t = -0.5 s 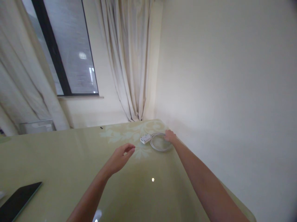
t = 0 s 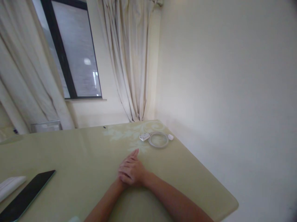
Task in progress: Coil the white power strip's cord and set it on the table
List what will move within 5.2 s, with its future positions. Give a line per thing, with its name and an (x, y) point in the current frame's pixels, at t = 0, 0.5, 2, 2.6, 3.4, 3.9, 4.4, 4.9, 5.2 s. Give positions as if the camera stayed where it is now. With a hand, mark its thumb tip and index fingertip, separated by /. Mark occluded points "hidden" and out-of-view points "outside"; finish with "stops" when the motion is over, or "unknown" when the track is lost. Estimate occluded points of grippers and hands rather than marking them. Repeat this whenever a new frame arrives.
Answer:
white power strip with cord: (155, 139) (155, 139) (155, 139) (155, 141) (124, 144) (126, 147) (127, 132) (140, 128) (138, 120)
right hand: (119, 179)/(117, 172) (121, 175)/(118, 165) (146, 142)/(144, 137) (159, 135)/(160, 133) (122, 133)/(125, 131) (124, 131)/(127, 140) (150, 112)/(148, 119) (152, 110)/(149, 116) (155, 113)/(152, 119)

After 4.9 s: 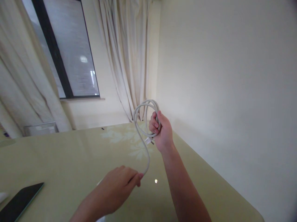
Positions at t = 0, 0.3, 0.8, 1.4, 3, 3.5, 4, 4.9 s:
white power strip with cord: (144, 133) (141, 122) (127, 132) (125, 140) (120, 147) (121, 151) (122, 144) (132, 152)
left hand: (140, 172)/(139, 187) (133, 149)/(132, 157) (97, 134)/(95, 140) (115, 136)/(118, 134) unknown
right hand: (158, 110)/(155, 117) (166, 114)/(161, 121) (162, 109)/(163, 117) (132, 126)/(138, 128) (164, 112)/(163, 115) (142, 121)/(148, 123) (169, 108)/(163, 119) (226, 118)/(208, 121)

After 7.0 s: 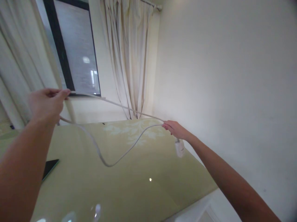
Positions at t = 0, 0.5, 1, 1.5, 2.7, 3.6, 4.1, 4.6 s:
white power strip with cord: (128, 133) (139, 145) (141, 157) (142, 152) (133, 145) (141, 150) (143, 152) (139, 155)
left hand: (74, 89)/(70, 94) (103, 128)/(106, 130) (114, 166)/(120, 157) (109, 154)/(114, 152) (111, 163)/(110, 164) (121, 163)/(116, 169) (114, 149)/(116, 148) (112, 147)/(111, 151)
right hand: (163, 125)/(166, 130) (156, 122)/(156, 126) (160, 129)/(161, 130) (167, 128)/(165, 132) (162, 136)/(163, 139) (157, 127)/(160, 131) (158, 128)/(159, 135) (157, 134)/(158, 138)

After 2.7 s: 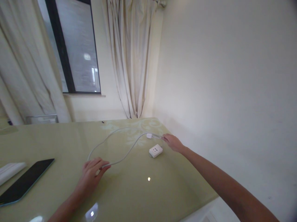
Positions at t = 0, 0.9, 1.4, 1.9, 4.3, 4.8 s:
white power strip with cord: (132, 146) (140, 152) (142, 153) (138, 156) (119, 148) (115, 135)
left hand: (109, 164)/(108, 165) (119, 165)/(113, 171) (112, 150)/(114, 149) (110, 148)/(109, 152) (126, 124)/(128, 125) (131, 123)/(130, 130)
right hand: (163, 137)/(163, 140) (157, 128)/(161, 132) (158, 129)/(159, 136) (157, 135)/(158, 138) (145, 151)/(147, 151) (135, 115)/(136, 114)

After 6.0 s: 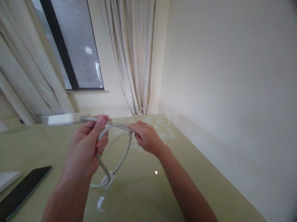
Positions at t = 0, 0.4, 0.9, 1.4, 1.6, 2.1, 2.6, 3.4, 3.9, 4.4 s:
white power strip with cord: (102, 139) (116, 161) (120, 148) (134, 143) (131, 135) (126, 133) (111, 149) (113, 148) (115, 148) (112, 170)
right hand: (134, 131)/(124, 130) (127, 156)/(128, 148) (207, 128)/(211, 136) (173, 116)/(181, 120) (148, 117)/(146, 121) (130, 118)/(126, 120) (133, 117)/(132, 137) (131, 132)/(122, 122) (126, 136)/(115, 132) (120, 154)/(110, 158)

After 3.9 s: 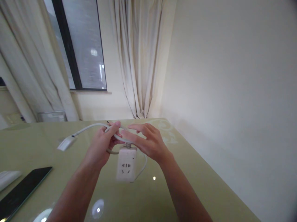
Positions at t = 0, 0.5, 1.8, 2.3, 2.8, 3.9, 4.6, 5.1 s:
white power strip with cord: (121, 152) (116, 175) (141, 143) (132, 148) (131, 157) (130, 147) (120, 135) (112, 137)
left hand: (123, 124)/(119, 131) (112, 123)/(111, 126) unknown
right hand: (131, 140)/(121, 135) (125, 158)/(115, 163) (169, 115)/(163, 120) unknown

